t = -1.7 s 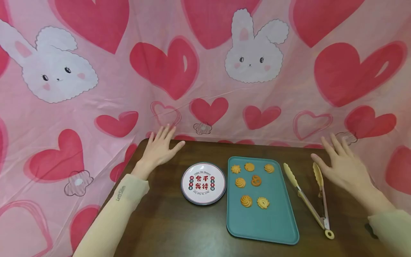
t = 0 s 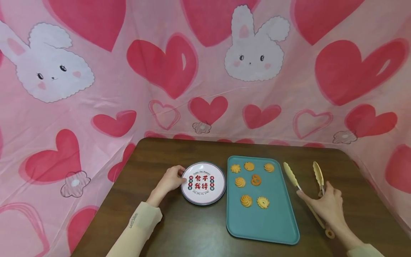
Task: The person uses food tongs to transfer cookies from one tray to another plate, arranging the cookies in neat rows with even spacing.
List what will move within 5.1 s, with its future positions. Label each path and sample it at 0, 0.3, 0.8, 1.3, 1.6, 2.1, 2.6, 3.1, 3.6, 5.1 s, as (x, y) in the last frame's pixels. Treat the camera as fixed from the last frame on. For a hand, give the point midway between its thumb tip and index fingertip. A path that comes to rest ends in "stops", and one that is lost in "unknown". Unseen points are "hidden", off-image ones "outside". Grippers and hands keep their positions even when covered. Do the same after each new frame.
yellow food tongs: (312, 196) (312, 196) (311, 196) (315, 193) (316, 189) (311, 179) (303, 176) (297, 176) (296, 176) (282, 169)
round swirl cookie: (269, 167) (269, 167) (269, 167) (269, 167) (269, 167) (269, 167) (269, 167) (269, 167) (269, 167) (254, 162)
right hand: (317, 188) (314, 190) (314, 190) (317, 188) (316, 183) (311, 174) (302, 173) (294, 174) (293, 174) (278, 168)

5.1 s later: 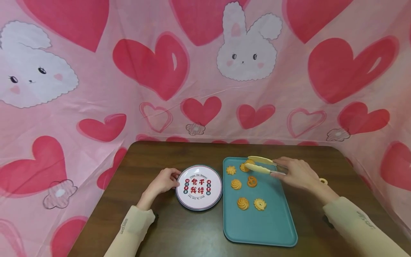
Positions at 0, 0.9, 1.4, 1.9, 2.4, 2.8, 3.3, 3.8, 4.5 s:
yellow food tongs: (278, 170) (244, 169) (230, 170) (220, 173) (217, 174) (216, 174) (216, 175) (215, 175) (223, 172)
round swirl cookie: (250, 163) (218, 166) (205, 168) (197, 172) (195, 174) stops
right hand: (274, 169) (240, 170) (225, 171) (217, 175) (213, 176) (212, 176) (212, 176) (212, 177) (219, 173)

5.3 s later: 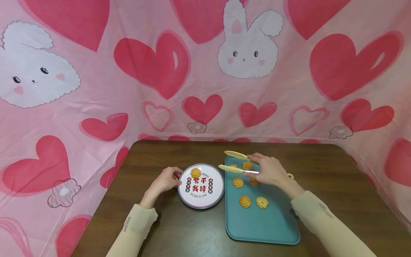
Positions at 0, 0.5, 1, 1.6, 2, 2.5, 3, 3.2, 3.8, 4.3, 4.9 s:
yellow food tongs: (250, 166) (266, 168) (273, 171) (272, 171) (272, 171) (272, 171) (272, 171) (272, 170) (261, 165) (248, 166) (237, 169)
round golden cookie: (247, 166) (247, 166) (247, 166) (247, 166) (247, 166) (247, 164) (246, 163) (246, 163) (236, 159) (223, 161) (213, 166)
right hand: (246, 167) (263, 168) (269, 170) (269, 170) (268, 170) (268, 171) (268, 170) (268, 169) (258, 165) (244, 166) (233, 170)

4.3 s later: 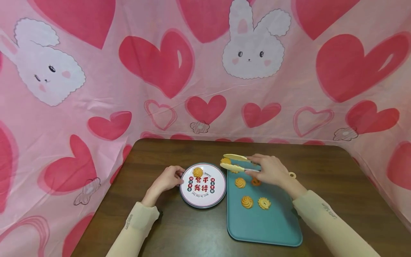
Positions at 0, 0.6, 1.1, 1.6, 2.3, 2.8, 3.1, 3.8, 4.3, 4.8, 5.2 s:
yellow food tongs: (251, 166) (239, 169) (235, 172) (233, 173) (233, 173) (233, 174) (233, 174) (235, 173) (251, 170) (268, 176) (276, 180)
round golden cookie: (226, 161) (215, 166) (212, 170) (211, 171) stops
right hand: (247, 166) (235, 170) (231, 173) (230, 174) (229, 175) (230, 175) (230, 175) (231, 174) (248, 171) (265, 177) (272, 181)

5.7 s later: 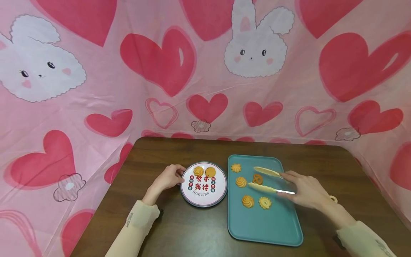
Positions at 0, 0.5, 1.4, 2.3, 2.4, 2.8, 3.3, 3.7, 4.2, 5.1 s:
yellow food tongs: (284, 186) (287, 187) (288, 188) (282, 181) (280, 179) (268, 175) (253, 173) (239, 174) (226, 177) (215, 178)
brown bear-shaped cookie: (258, 179) (258, 179) (257, 178) (252, 172) (250, 172) (239, 170) (225, 169) (214, 171) (201, 175) (191, 179)
right hand: (280, 186) (284, 187) (283, 189) (278, 182) (276, 181) (265, 177) (249, 175) (237, 176) (223, 178) (212, 181)

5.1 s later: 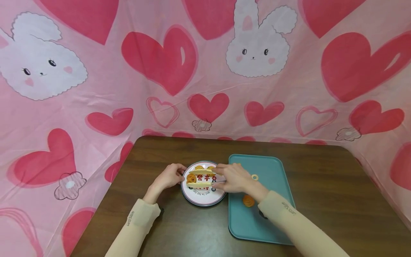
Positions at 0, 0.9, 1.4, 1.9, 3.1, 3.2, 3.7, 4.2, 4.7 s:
yellow food tongs: (216, 178) (214, 179) (214, 180) (214, 180) (246, 177) (250, 178) (269, 189) (290, 201) (298, 207)
right hand: (212, 180) (211, 182) (211, 182) (210, 182) (243, 178) (248, 180) (266, 191) (285, 202) (293, 209)

